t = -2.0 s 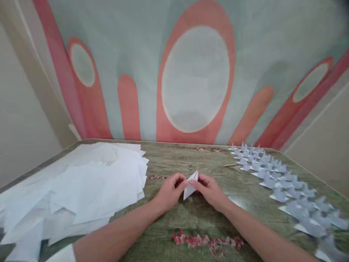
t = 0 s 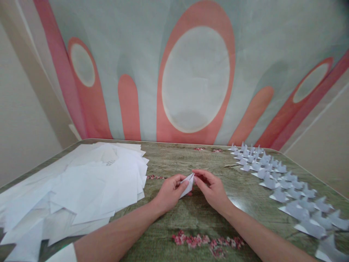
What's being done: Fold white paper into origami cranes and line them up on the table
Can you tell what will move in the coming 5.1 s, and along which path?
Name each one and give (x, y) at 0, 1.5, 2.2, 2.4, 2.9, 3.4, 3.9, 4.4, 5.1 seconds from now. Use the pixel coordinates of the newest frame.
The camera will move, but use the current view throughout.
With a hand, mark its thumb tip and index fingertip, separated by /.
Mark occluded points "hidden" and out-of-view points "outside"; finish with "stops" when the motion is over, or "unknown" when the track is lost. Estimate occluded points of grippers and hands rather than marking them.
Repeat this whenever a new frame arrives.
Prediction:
left hand: (191, 183)/(192, 183) (191, 183)/(191, 186) (191, 183)/(190, 185) (190, 182)/(190, 185) (191, 182)/(190, 184) (190, 181)/(188, 184) (191, 180)/(193, 180) (191, 181)/(193, 178) (189, 179)/(189, 173)
right hand: (196, 179)/(193, 173) (195, 184)/(192, 185) (195, 183)/(192, 185) (194, 183)/(192, 185) (194, 185)/(192, 186) (193, 186)/(192, 188) (194, 184)/(193, 186) (196, 181)/(196, 186) (194, 181)/(196, 188)

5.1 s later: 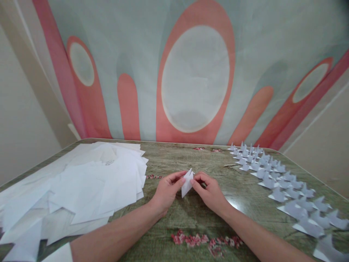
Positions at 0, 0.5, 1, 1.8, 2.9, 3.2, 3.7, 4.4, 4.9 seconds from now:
white origami paper crane: (187, 183) (189, 179) (189, 178) (193, 185) (193, 190) stops
left hand: (188, 179)/(188, 173) (187, 180)/(184, 171) (186, 184)/(191, 178) (189, 189)/(197, 185) (191, 193)/(192, 193) (189, 190)/(191, 191) (189, 189)/(190, 193) (189, 187)/(188, 190) (190, 191)/(188, 190)
right hand: (193, 180)/(195, 187) (193, 178)/(193, 185) (193, 176)/(194, 184) (201, 192)/(195, 190) (200, 193)/(197, 195) (198, 188)/(198, 194) (198, 190)/(198, 193) (196, 187)/(200, 192) (196, 189)/(196, 190)

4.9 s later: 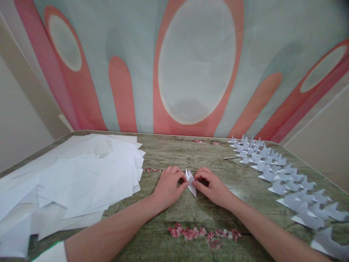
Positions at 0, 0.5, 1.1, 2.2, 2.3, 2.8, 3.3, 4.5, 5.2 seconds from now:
left hand: (188, 184)/(186, 183) (188, 186)/(187, 186) (187, 181)/(186, 185) (187, 182)/(186, 179) (188, 182)/(186, 180) (187, 182)/(188, 181) (187, 182)/(188, 180) (186, 193)/(189, 184) (185, 194)/(191, 188)
right hand: (194, 183)/(194, 183) (195, 186)/(196, 189) (194, 183)/(196, 186) (194, 182)/(197, 186) (194, 182)/(197, 185) (194, 181)/(195, 181) (196, 184)/(192, 183) (201, 189)/(195, 189) (194, 184)/(197, 181)

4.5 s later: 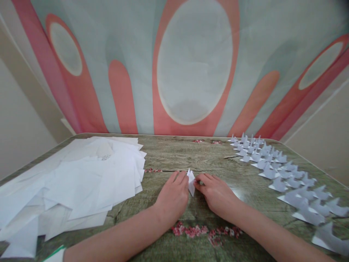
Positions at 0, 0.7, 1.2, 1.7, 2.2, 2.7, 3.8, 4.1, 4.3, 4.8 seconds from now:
left hand: (188, 192)/(190, 184) (186, 193)/(192, 187) (189, 188)/(185, 166) (189, 183)/(188, 170) (191, 182)/(190, 182) (191, 182)/(191, 178) (190, 189)/(192, 191) (189, 186)/(189, 189) (189, 186)/(188, 188) (189, 184)/(187, 186)
right hand: (202, 188)/(196, 188) (195, 183)/(198, 181) (195, 184)/(198, 184) (196, 183)/(197, 187) (196, 185)/(197, 188) (200, 182)/(198, 185) (199, 191)/(196, 193) (197, 187)/(198, 190) stops

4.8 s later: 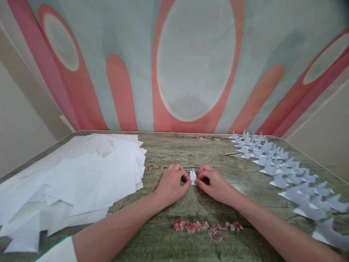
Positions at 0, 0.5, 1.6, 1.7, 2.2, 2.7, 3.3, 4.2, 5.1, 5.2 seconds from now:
left hand: (190, 181)/(188, 183) (191, 182)/(188, 181) (190, 182)/(189, 182) (190, 182)/(187, 181) (195, 203)/(195, 186) (196, 204)/(195, 186) (197, 202)/(194, 185) (194, 200)/(193, 183) (191, 196)/(189, 186) (191, 196)/(190, 187)
right hand: (198, 182)/(200, 186) (198, 181)/(200, 185) (199, 181)/(200, 185) (199, 181)/(200, 185) (199, 181)/(200, 185) (199, 181)/(200, 186) (199, 181)/(201, 185) (203, 188)/(196, 184) (205, 191)/(199, 188) (205, 191)/(199, 188)

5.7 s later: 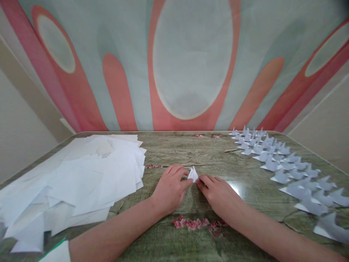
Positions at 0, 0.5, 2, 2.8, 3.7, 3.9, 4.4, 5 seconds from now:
white origami paper crane: (193, 175) (193, 176) (192, 177) (193, 182) (194, 183) stops
left hand: (187, 186)/(195, 182) (188, 188)/(195, 182) (187, 184)/(187, 177) (189, 185)/(191, 181) stops
right hand: (205, 189)/(199, 186) (207, 179)/(200, 181) (199, 179)/(199, 179) (197, 185)/(194, 184) (194, 185)/(193, 184) (193, 186)/(192, 183) (193, 192)/(193, 183) (192, 187)/(193, 183)

